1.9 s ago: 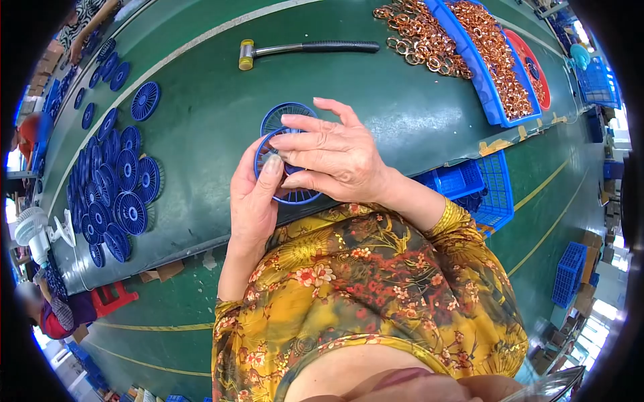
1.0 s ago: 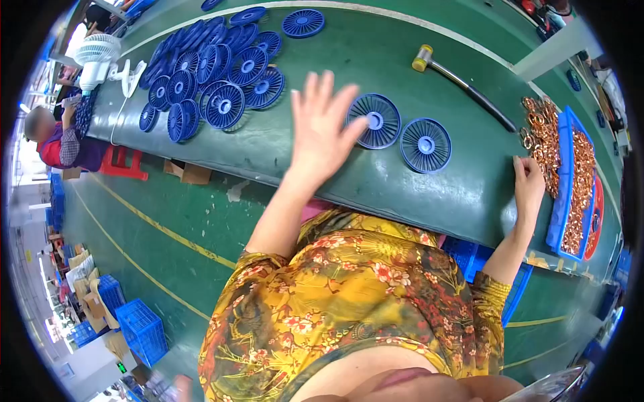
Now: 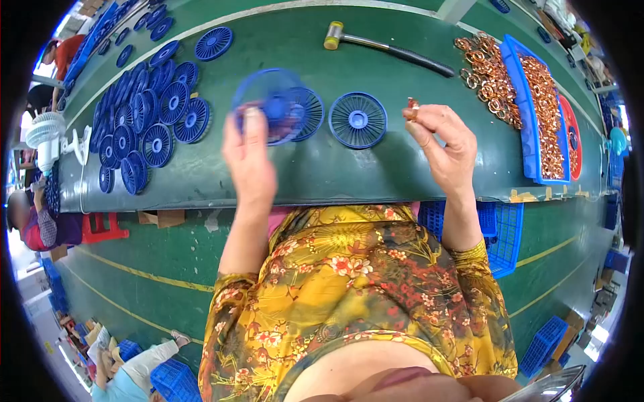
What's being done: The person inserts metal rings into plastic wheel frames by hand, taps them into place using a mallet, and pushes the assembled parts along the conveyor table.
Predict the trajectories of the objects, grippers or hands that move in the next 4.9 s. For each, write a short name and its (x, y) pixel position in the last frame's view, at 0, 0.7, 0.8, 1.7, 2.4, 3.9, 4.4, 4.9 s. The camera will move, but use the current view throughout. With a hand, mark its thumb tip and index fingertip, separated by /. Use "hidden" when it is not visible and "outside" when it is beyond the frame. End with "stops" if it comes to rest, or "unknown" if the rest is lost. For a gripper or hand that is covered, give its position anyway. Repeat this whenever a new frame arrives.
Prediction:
blue plastic wheel frame: (270, 106) (358, 120) (359, 117) (404, 152) (408, 151) (429, 145) stops
blue plastic wheel frame: (213, 43) (213, 43) (213, 43) (213, 43) (213, 43) (232, 62) (366, 111) (365, 105)
copper metal ring: (412, 110) (362, 123) (367, 121) (408, 165) (414, 158) hidden hidden hidden
copper metal ring: hidden hidden hidden hidden hidden (463, 100) (382, 120) (375, 110)
left hand: (251, 109)/(263, 102) (346, 131)/(339, 105) (346, 128)/(340, 101) (404, 164)/(395, 130) (411, 156)/(401, 130) (241, 42)/(215, 43) (336, 94)/(339, 98) (359, 124)/(347, 104)
right hand: (409, 128)/(411, 116) (360, 134)/(368, 129) (363, 128)/(373, 117) (415, 160)/(412, 117) (420, 150)/(418, 122) (458, 110)/(464, 105) (380, 133)/(391, 130) (373, 118)/(384, 104)

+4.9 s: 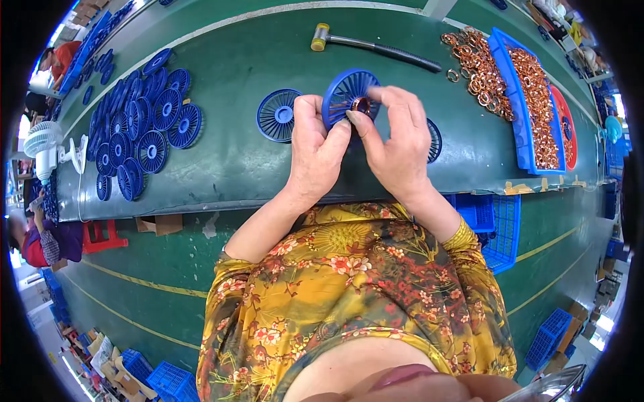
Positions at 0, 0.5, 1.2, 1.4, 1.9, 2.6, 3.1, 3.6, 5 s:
blue plastic wheel frame: (351, 103) (299, 100) (245, 108) stops
blue plastic wheel frame: (157, 61) (157, 61) (161, 61) (162, 61) (261, 61) (373, 108) (382, 147) (241, 72) hidden
blue plastic wheel frame: (167, 110) (167, 110) (167, 110) (167, 110) (167, 110) (167, 110) (167, 110) (167, 110) (247, 90)
copper metal ring: (360, 107) (307, 101) hidden hidden hidden hidden hidden hidden hidden
copper metal ring: hidden hidden (452, 78) (450, 80) (434, 82) (378, 113) (385, 150) hidden hidden
left hand: (345, 121)/(332, 103) (305, 108)/(286, 82) (193, 45)/(174, 31) (169, 65)/(162, 52) (251, 61)/(248, 52) (364, 112)/(357, 101) (383, 138)/(378, 114) (250, 73)/(239, 56) (241, 99)/(232, 93)
right hand: (358, 115)/(368, 100) (400, 89)/(400, 66) (455, 68)/(461, 74) (447, 81)/(454, 83) (429, 98)/(428, 84) (373, 124)/(384, 120) (388, 157)/(378, 132) (465, 86)/(476, 94) (450, 97)/(452, 91)

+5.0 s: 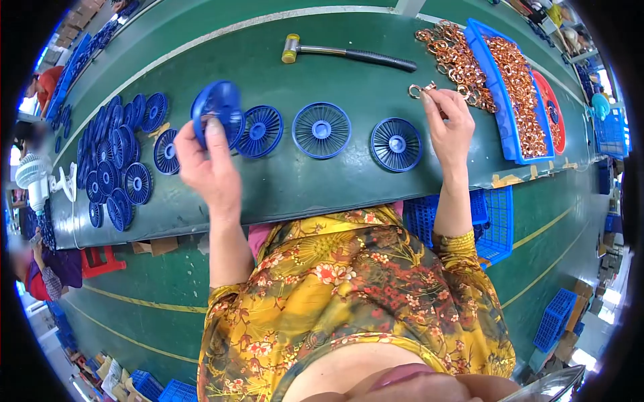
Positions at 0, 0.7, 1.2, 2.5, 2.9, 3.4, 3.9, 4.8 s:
yellow-headed mallet: (348, 53) (348, 53) (348, 53) (345, 58) (489, 91) (472, 154) (478, 171) (453, 168)
blue plastic wheel frame: (217, 116) (336, 123) (338, 162) (418, 188) (484, 206) (490, 310) (439, 148) (438, 145)
copper metal ring: (429, 90) (345, 127) (339, 160) hidden hidden hidden hidden hidden
left hand: (213, 124)/(204, 119) (331, 135)/(319, 119) (341, 157)/(336, 132) (406, 206)/(408, 189) (462, 212)/(470, 202) (490, 314)/(494, 290) (431, 157)/(449, 149) (435, 165)/(439, 102)
right hand: (426, 97)/(427, 91) (350, 145)/(352, 135) (353, 179)/(347, 153) (387, 76)/(391, 72) (491, 144)/(487, 136) (470, 195)/(469, 186) (475, 214)/(474, 201) (462, 210)/(465, 191)

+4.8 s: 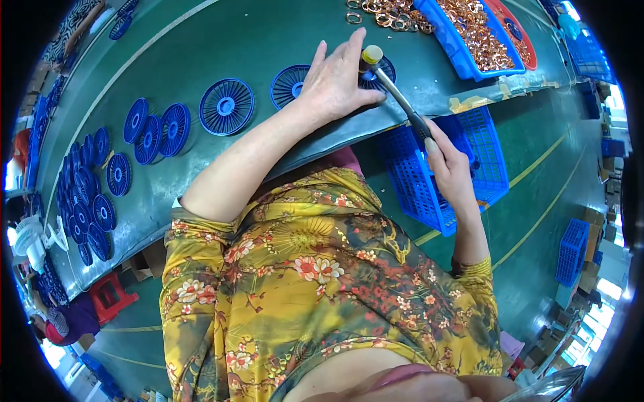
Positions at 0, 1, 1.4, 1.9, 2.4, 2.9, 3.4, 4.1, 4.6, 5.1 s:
yellow-headed mallet: (401, 99) (336, 106) (285, 109) (284, 115) (275, 89) (255, 116) (250, 129) (220, 134) (229, 124) (236, 111)
blue plastic wheel frame: (226, 107) (226, 107) (223, 110) (216, 112) (175, 80) stops
blue plastic wheel frame: (174, 130) (174, 130) (174, 130) (174, 130) (189, 126) (208, 126) (218, 119) (239, 78) stops
blue plastic wheel frame: (149, 140) (149, 140) (149, 140) (149, 140) (149, 140) (149, 140) (150, 136) (176, 147) (168, 149) (213, 81)
blue plastic wheel frame: (370, 76) (351, 72) stops
left hand: (380, 102)/(362, 32) (267, 119)/(242, 44) (242, 135)/(209, 65) (209, 147)/(173, 77) (202, 148)/(170, 90) (221, 147)/(169, 90) (165, 143)/(139, 127) (198, 164)/(156, 132) (158, 151)/(132, 129) (158, 125)/(124, 92)
right hand: (429, 146)/(428, 124) (387, 142)/(379, 119) (343, 142)/(332, 120) (349, 142)/(335, 123) (336, 120)/(325, 100) (319, 130)/(305, 110) (311, 140)/(301, 127) (278, 141)/(266, 125) (284, 130)/(276, 116) (287, 122)/(280, 110)

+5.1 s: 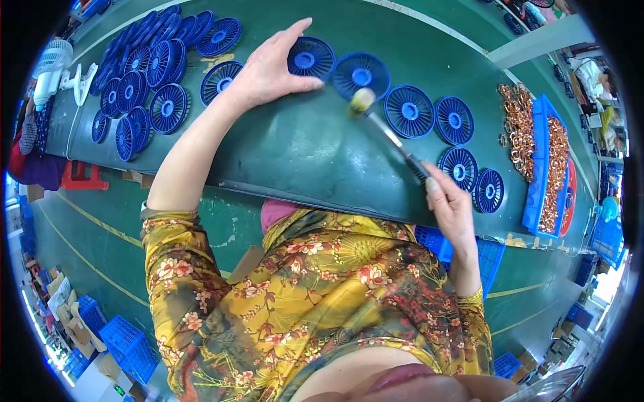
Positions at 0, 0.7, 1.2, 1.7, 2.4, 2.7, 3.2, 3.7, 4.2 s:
yellow-headed mallet: (393, 139) (340, 137) (429, 176) (408, 11) (430, 96) stops
blue plastic wheel frame: (458, 171) (458, 171) (457, 172) (395, 1) outside outside stops
blue plastic wheel frame: (361, 77) outside stops
blue plastic wheel frame: (308, 60) (307, 112) (373, 149) outside stops
blue plastic wheel frame: (489, 191) (489, 191) (490, 188) outside stops
blue plastic wheel frame: (221, 82) (221, 82) (221, 82) (221, 82) (221, 82) (221, 82) (243, 93) (278, 99) (278, 99)
blue plastic wheel frame: (218, 36) (218, 36) (218, 36) (218, 36) (218, 36) (218, 36) (218, 36) (199, 29) (260, 31)
left hand: (315, 82)/(308, 20) (312, 140)/(298, 64) (362, 181)/(388, 140) (360, 16)/outside outside (393, 24)/(392, 3) (293, 119)/(276, 85) (240, 19)/(217, 15) (298, 71)/(287, 46)
right hand: (427, 183)/(423, 167) (386, 174)/(381, 155) (445, 206)/(461, 206) (423, 39)/(438, 42) (501, 106)/(506, 111) (493, 106)/(495, 109) (426, 129)/(439, 132) (424, 124)/(434, 125) (423, 127)/(431, 125)

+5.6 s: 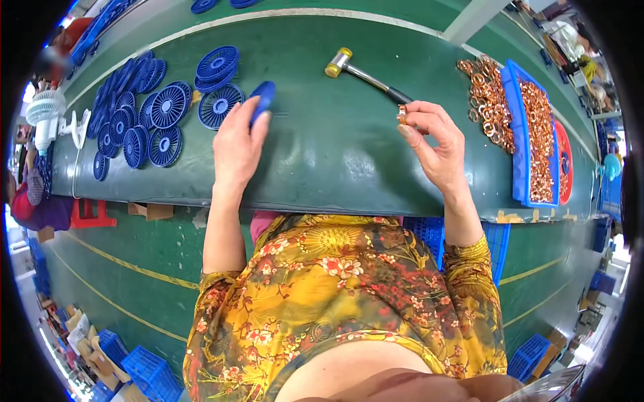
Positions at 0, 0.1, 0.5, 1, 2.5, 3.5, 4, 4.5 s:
blue plastic wheel frame: (260, 103) (252, 102) (327, 123) (342, 125) (347, 137) stops
blue plastic wheel frame: (220, 106) (220, 106) (220, 106) (220, 106) (217, 107) (356, 134) (345, 131) (352, 154)
copper metal ring: (401, 115) (399, 123) (353, 136) (344, 128) hidden hidden hidden hidden
copper metal ring: hidden hidden hidden hidden hidden (362, 139) (349, 135) (351, 151)
left hand: (264, 115)/(255, 100) (254, 111)/(246, 103) (293, 112)/(312, 109) (338, 146)/(327, 126) (266, 116)/(231, 89) (334, 130)/(340, 111) (337, 145)/(329, 132) (335, 159)/(347, 127)
right hand: (403, 129)/(403, 118) (397, 137)/(399, 126) (348, 153)/(356, 146) (346, 130)/(355, 133) (470, 113)/(476, 119) (354, 151)/(368, 150) (351, 141)/(359, 142) (349, 165)/(357, 144)

